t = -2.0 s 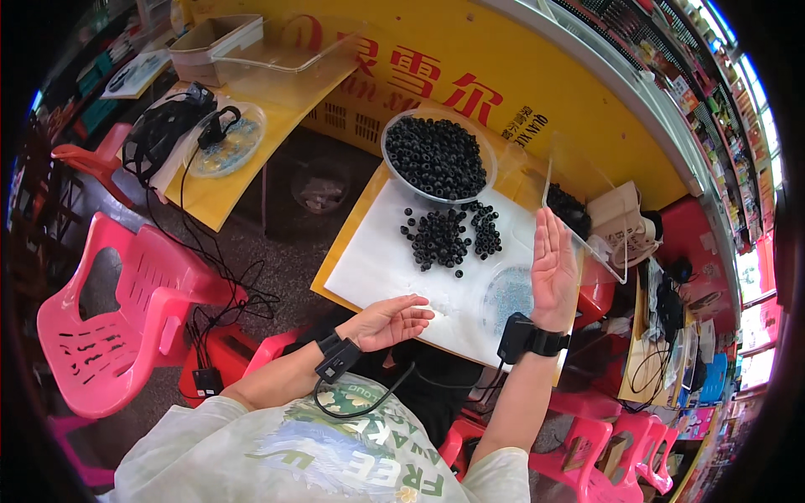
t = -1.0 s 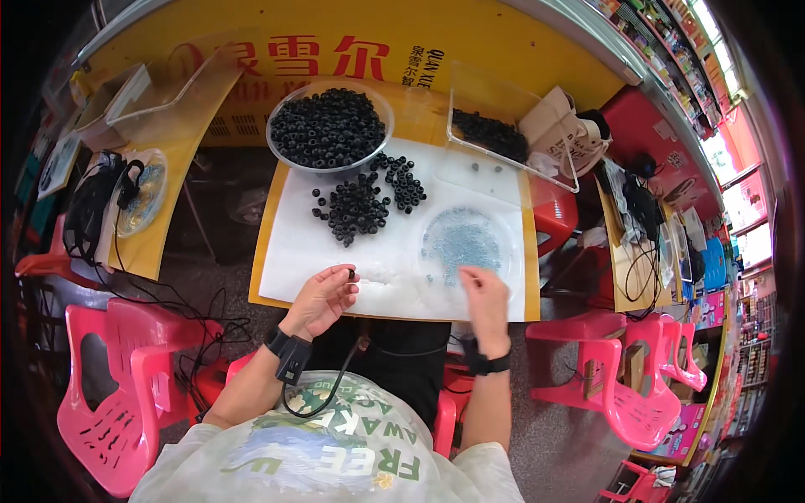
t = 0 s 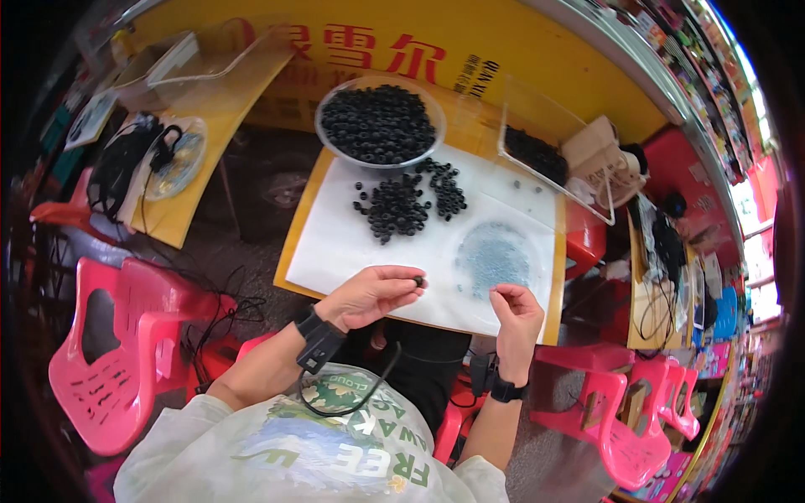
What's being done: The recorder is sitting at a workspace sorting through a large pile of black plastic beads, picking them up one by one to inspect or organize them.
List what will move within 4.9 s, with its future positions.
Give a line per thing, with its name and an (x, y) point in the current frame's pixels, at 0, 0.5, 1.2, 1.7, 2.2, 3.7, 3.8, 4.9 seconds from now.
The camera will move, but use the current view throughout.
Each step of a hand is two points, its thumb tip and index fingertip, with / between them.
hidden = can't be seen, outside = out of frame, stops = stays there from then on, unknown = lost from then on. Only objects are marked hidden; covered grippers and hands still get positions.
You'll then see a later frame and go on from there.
black plastic bead: (419, 282) (406, 282) (375, 272) (367, 265) (379, 270) (379, 298) (379, 299) hidden
small black plastic cap: hidden hidden hidden (387, 239) (391, 270) hidden hidden hidden
left hand: (409, 281)/(420, 273) (396, 282)/(409, 274) (364, 272)/(373, 265) (356, 268)/(364, 260) (371, 271)/(378, 263) (374, 297)/(387, 281) (373, 298)/(386, 282) (348, 254)/(362, 256)
right hand: (495, 294)/(498, 288) (411, 291)/(414, 281) (389, 251)/(389, 242) (393, 247)/(389, 237) (393, 277)/(395, 269) (380, 308)/(377, 287) (379, 309)/(375, 288) (397, 224)/(397, 215)

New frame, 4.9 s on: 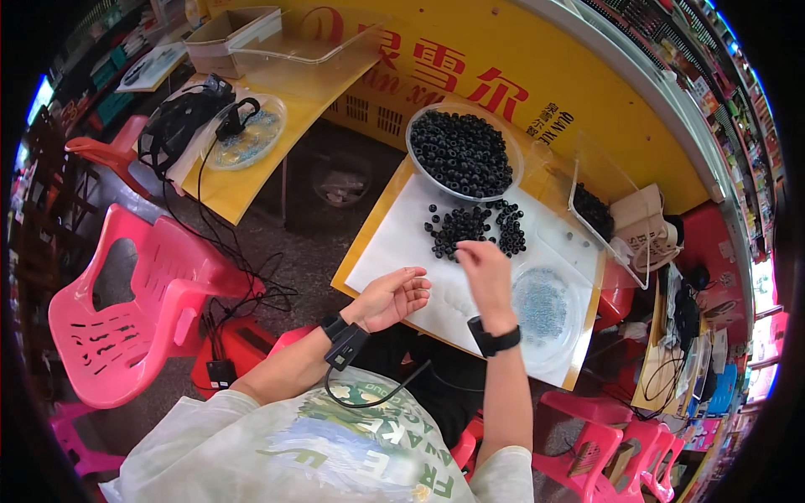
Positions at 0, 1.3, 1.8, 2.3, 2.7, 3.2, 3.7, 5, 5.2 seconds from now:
black plastic bead: hidden (427, 283) (472, 312) (464, 313) (459, 309) (452, 304) (446, 299) (436, 285) (447, 287)
left hand: (410, 271)/(422, 275) (421, 284)/(423, 277) (466, 309)/(473, 305) (462, 311)/(471, 308) (458, 301)/(462, 300) (425, 273)/(429, 268) (436, 297)/(449, 290) (426, 282)/(433, 277) (438, 284)/(444, 278)
right hand: (463, 252)/(465, 244) (554, 338)/(559, 333) (529, 334)/(533, 328) (475, 320)/(479, 312) (479, 319)/(486, 311) (487, 317)/(491, 310) (454, 306)/(458, 296) (478, 286)/(475, 277) (473, 298)/(473, 287)

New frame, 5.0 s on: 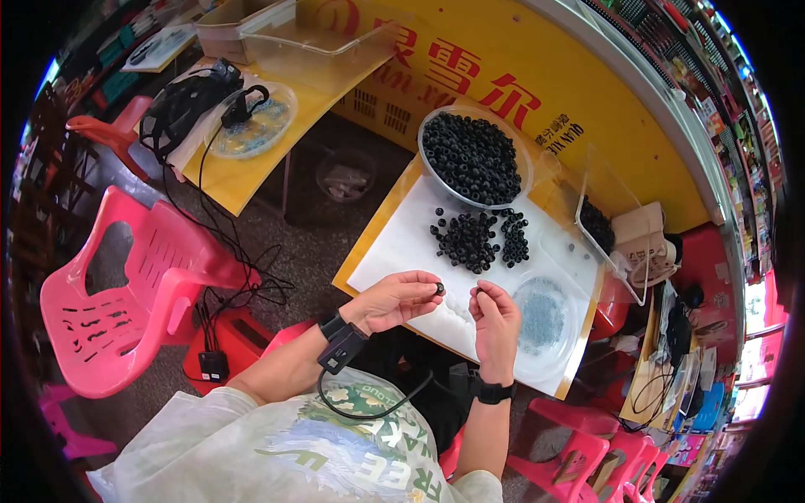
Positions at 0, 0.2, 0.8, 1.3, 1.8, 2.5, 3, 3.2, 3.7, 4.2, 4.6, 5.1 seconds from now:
black plastic bead: (439, 289) (451, 292) (453, 295) (453, 298) (452, 301) (438, 333) hidden hidden hidden hidden hidden hidden
black plastic bead: hidden hidden hidden hidden hidden hidden hidden hidden (467, 276) (448, 306) stops
small black plastic cap: (478, 292) (474, 299) (465, 304) (460, 302) (455, 306) hidden hidden hidden hidden hidden hidden hidden
left hand: (430, 286)/(436, 281) (442, 289)/(448, 283) (444, 294)/(450, 286) (444, 297)/(451, 290) (443, 299)/(451, 292) (436, 330)/(451, 315) (424, 286)/(432, 285) (418, 284)/(425, 283) (435, 285)/(439, 286) (439, 301)/(444, 297) (440, 303)/(443, 299) (441, 308)/(444, 303)
right hand: (481, 293)/(479, 284) (476, 305)/(476, 294) (467, 311)/(468, 301) (464, 311)/(467, 301) (456, 314)/(462, 305) (434, 343)/(439, 323) (580, 251)/(578, 234) (510, 264)/(511, 254) (469, 283)/(472, 275) (455, 311)/(458, 303) (454, 314)/(454, 308) (448, 316)/(450, 310)

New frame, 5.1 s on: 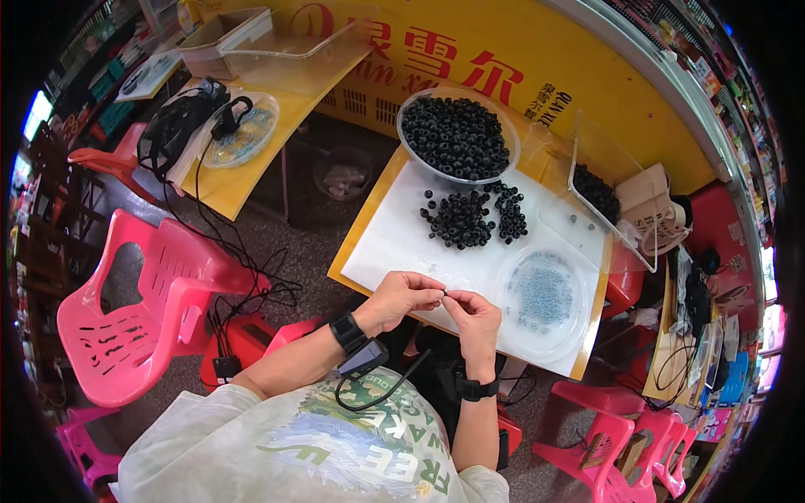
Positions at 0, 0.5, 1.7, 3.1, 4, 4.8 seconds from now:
black plastic bead: (443, 293) (409, 257) (429, 287) (440, 285) (441, 286) (435, 296)
left hand: (439, 292)/(443, 287) (400, 256)/(408, 253) (420, 283)/(431, 281) (431, 280)/(437, 278) (432, 281)/(438, 278) (429, 292)/(437, 285)
right hand: (447, 300)/(449, 294) (453, 295)/(456, 292) (431, 291)/(435, 281) (457, 295)/(459, 284) (447, 296)/(449, 287) (435, 306)/(442, 285)

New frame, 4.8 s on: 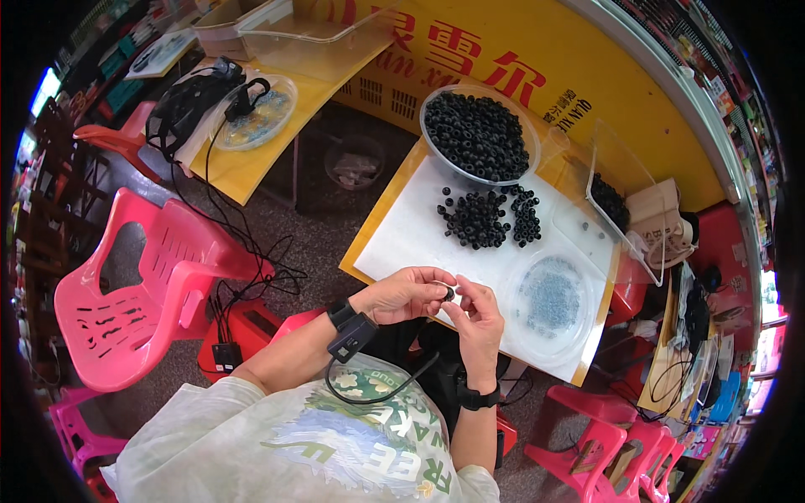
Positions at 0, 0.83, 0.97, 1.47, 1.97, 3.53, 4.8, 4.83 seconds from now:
black plastic bead: hidden hidden hidden (467, 246) (446, 281) (455, 290) (441, 266) (444, 266)
left hand: (442, 290)/(450, 284) (435, 276)/(448, 283) (436, 277)/(449, 283) (427, 261)/(435, 258) (440, 275)/(446, 273) (448, 288)/(454, 281) (430, 263)/(438, 257) (434, 264)/(442, 259)
right hand: (448, 304)/(456, 285) (590, 221)/(584, 207) (506, 251)/(513, 239) (465, 255)/(469, 250) (564, 331)/(567, 327) (460, 305)/(465, 285) (475, 264)/(471, 251) (477, 269)/(474, 257)

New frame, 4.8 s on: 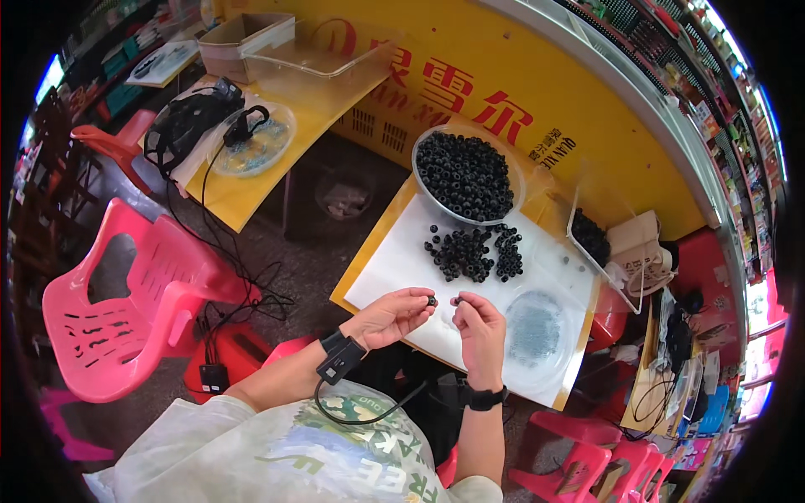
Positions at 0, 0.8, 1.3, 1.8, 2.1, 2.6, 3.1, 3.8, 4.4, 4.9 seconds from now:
black plastic bead: (431, 301) (445, 310) (443, 313) (438, 338) (549, 265) hidden hidden hidden hidden hidden
black plastic bead: hidden hidden hidden hidden hidden (454, 280) (450, 307) (437, 319) (464, 330) (459, 327)
small black plastic cap: (455, 301) (449, 313) (445, 318) hidden hidden hidden hidden hidden hidden hidden
tiny translucent blue insert: hidden hidden hidden hidden hidden hidden hidden hidden (530, 354) (472, 337)
left hand: (422, 298)/(429, 293) (436, 308)/(441, 301) (437, 311)/(444, 304) (431, 332)/(440, 322) (423, 305)/(433, 309) (407, 291)/(415, 292) (440, 302)/(447, 300) (432, 319)/(441, 312) (458, 331)/(465, 325) (469, 339)/(475, 335)
right hand: (463, 303)/(460, 292) (453, 320)/(456, 312) (444, 326)/(450, 317) (432, 344)/(436, 326) (547, 276)/(544, 258) (448, 283)/(456, 278) (445, 315)/(451, 299) (545, 361)/(549, 356) (530, 357)/(536, 355) (478, 342)/(479, 335)

